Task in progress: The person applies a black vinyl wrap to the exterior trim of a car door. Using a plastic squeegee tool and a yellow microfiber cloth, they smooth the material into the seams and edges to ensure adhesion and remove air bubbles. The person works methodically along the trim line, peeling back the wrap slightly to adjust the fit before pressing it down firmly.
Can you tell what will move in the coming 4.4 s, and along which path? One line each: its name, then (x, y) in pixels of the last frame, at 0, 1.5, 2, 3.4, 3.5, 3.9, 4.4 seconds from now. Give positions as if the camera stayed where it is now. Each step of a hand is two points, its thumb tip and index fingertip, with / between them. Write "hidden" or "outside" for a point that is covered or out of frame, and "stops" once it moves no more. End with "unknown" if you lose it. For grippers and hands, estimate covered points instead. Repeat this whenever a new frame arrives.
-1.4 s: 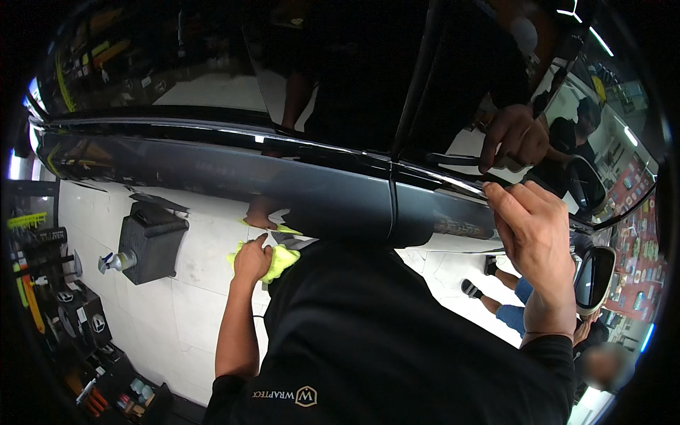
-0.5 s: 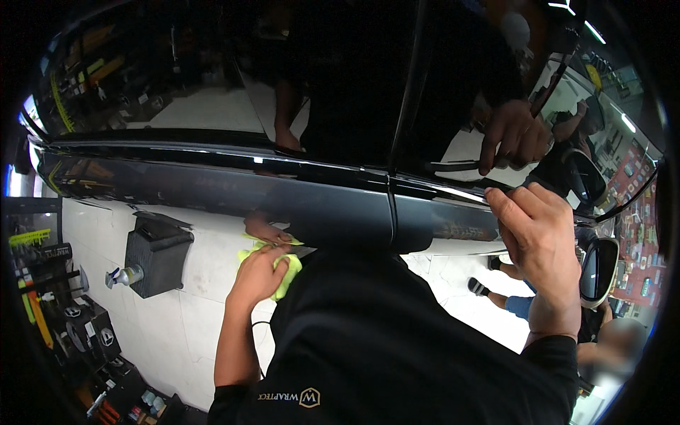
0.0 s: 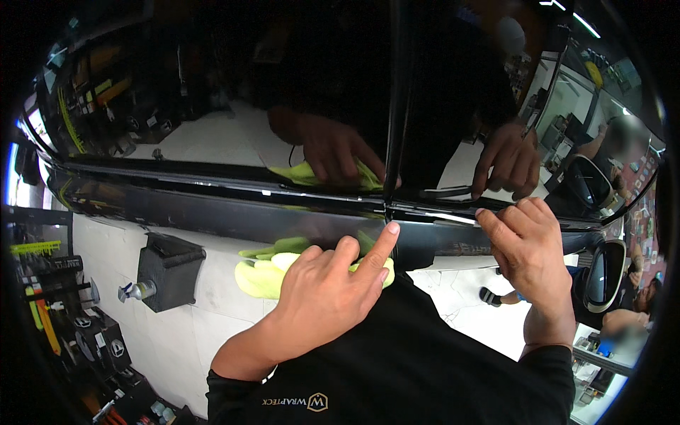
yellow microfiber cloth: (278, 276) (276, 251) (277, 251) (369, 248) (369, 249) (369, 248) (389, 284)
slim silver utility knife: (460, 218) (433, 221) (434, 217) (421, 214) (419, 213) (429, 216) (419, 212)
left hand: (376, 276)/(394, 227) (388, 270)/(413, 226) (393, 267)/(417, 216) (350, 235)/(363, 204) (352, 232)/(363, 201) (354, 242)/(362, 220) (377, 288)/(390, 265)
right hand: (493, 236)/(484, 215) (459, 244)/(443, 207) (461, 239)/(444, 203) (449, 239)/(437, 203) (448, 239)/(436, 203) (453, 236)/(446, 209) (439, 233)/(438, 210)

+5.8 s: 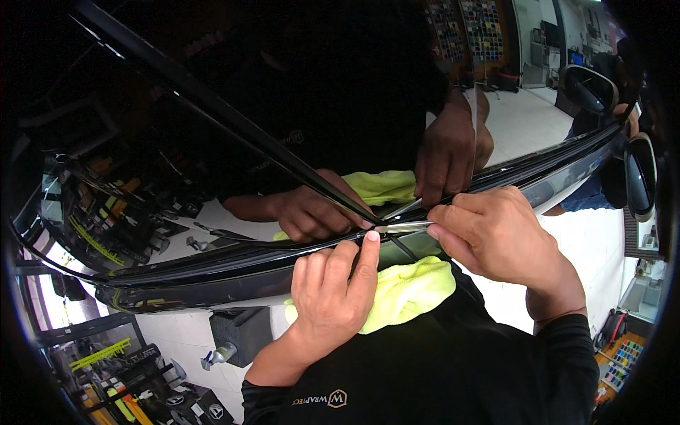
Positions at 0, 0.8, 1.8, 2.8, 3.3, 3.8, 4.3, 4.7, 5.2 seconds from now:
left hand: (364, 261)/(374, 234) (352, 260)/(354, 238) (389, 268)/(392, 237) (359, 253)/(356, 239) (355, 253)/(361, 236) (360, 255)/(367, 234) (361, 253)/(366, 236) (371, 263)/(371, 245) (377, 265)/(378, 241)
right hand: (435, 230)/(451, 229) (450, 228)/(456, 222) (445, 239)/(436, 219) (444, 230)/(437, 218) (442, 230)/(433, 219) (443, 234)/(432, 220) (442, 241)/(431, 227) (446, 243)/(434, 227) (447, 245)/(434, 226)

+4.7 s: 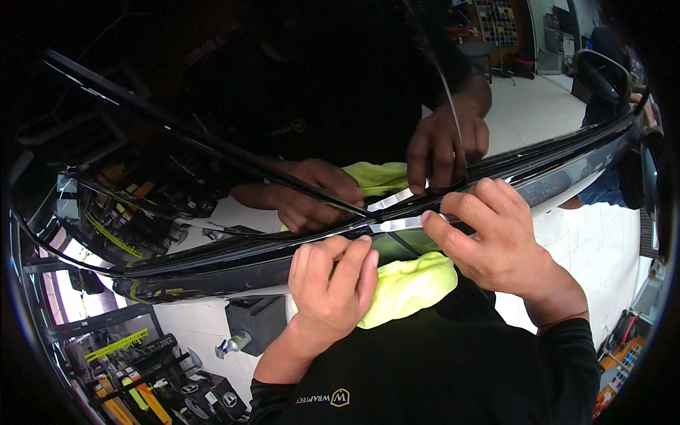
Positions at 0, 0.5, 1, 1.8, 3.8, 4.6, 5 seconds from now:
left hand: (369, 255)/(367, 237) (375, 257)/(374, 233) (374, 258)/(371, 232) (370, 259)/(371, 233) (358, 244)/(362, 221) (351, 254)/(358, 225) (353, 252)/(357, 239)
right hand: (446, 237)/(432, 220) (447, 239)/(432, 218) (450, 237)/(436, 216) (447, 240)/(432, 217) (446, 228)/(430, 214) (457, 230)/(442, 209) (444, 237)/(426, 215)

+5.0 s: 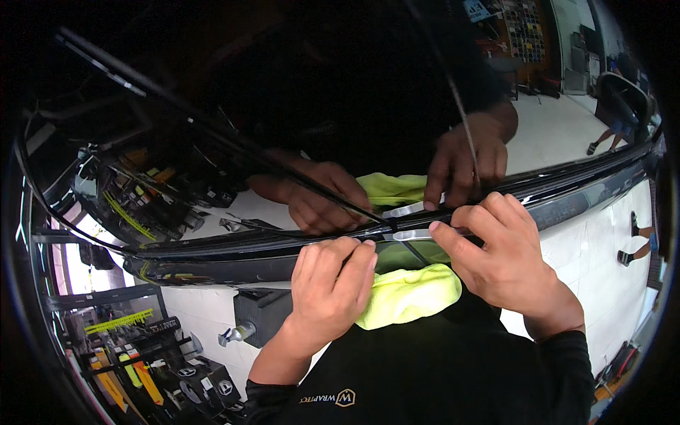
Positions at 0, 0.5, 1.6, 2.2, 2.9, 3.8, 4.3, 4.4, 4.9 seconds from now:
slim silver utility knife: (420, 234) (419, 230) (397, 241) (424, 231) (426, 234) stops
left hand: (365, 257)/(370, 246) (372, 253)/(374, 233) (361, 251)/(356, 242) (368, 251)/(375, 236) (391, 266)/(394, 246) (391, 268)/(398, 244) stops
right hand: (453, 251)/(437, 229) (456, 251)/(440, 224) (436, 255)/(420, 234) (459, 243)/(442, 223) (458, 252)/(442, 230) stops

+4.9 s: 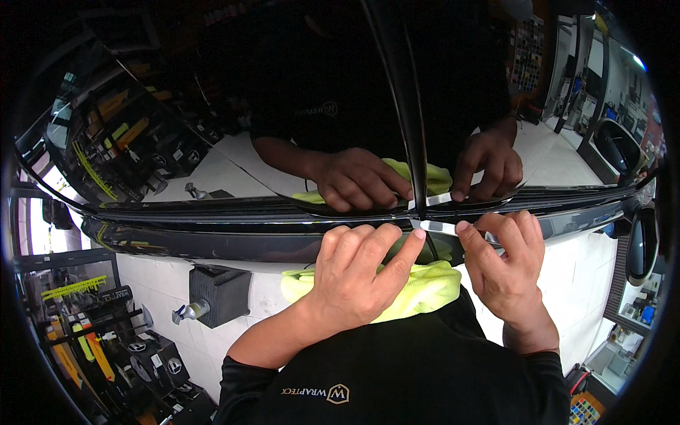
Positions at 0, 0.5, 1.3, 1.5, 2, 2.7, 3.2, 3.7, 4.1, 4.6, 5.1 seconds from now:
slim silver utility knife: (445, 227) (447, 226) (442, 230) (442, 229) (449, 229) (441, 222) (440, 221) (442, 221) (442, 222) (456, 221) (465, 229)
left hand: (398, 256)/(418, 232) (384, 244)/(389, 223) (395, 256)/(406, 230) (395, 256)/(406, 230) (387, 247)/(408, 221) (380, 248)/(396, 231) (383, 246)/(401, 224) (382, 248)/(405, 222) (383, 247)/(407, 218) (368, 249)/(385, 222) (378, 247)/(400, 214)
right hand: (470, 248)/(461, 225) (474, 245)/(466, 223) (467, 246)/(461, 227) (466, 245)/(460, 227) (472, 243)/(466, 224) (465, 239)/(461, 217) (466, 236)/(464, 217) (467, 237)/(463, 216) (463, 235)/(462, 222) (478, 233)/(477, 216) (483, 237)/(484, 224)

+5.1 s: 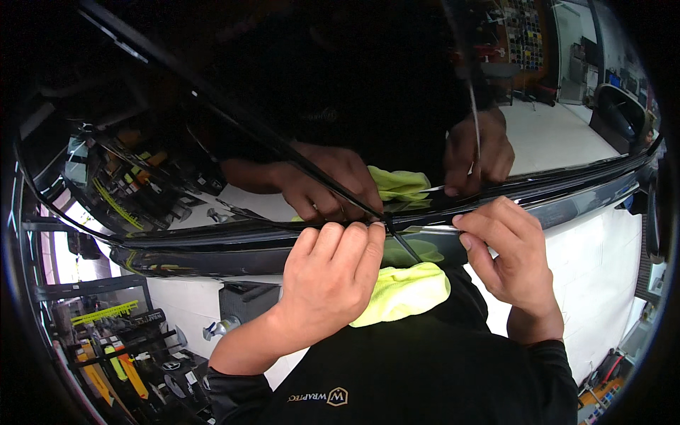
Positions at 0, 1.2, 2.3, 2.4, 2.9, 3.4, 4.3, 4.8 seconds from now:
slim silver utility knife: (443, 229) (414, 223) (406, 229) (405, 228) (412, 226) (415, 225) stops
left hand: (361, 254)/(375, 222) (364, 248)/(371, 225) (360, 253)/(369, 231) (357, 252)/(364, 232) (361, 245)/(371, 230) (361, 245)/(373, 232) (366, 250)/(377, 230) (370, 260)/(376, 240)
right hand: (465, 235)/(461, 223) (443, 240)/(435, 217) (433, 243)/(425, 221) (434, 242)/(428, 221) (442, 238)/(436, 220) (443, 239)/(440, 220) (440, 243)/(432, 225) (449, 246)/(433, 227)

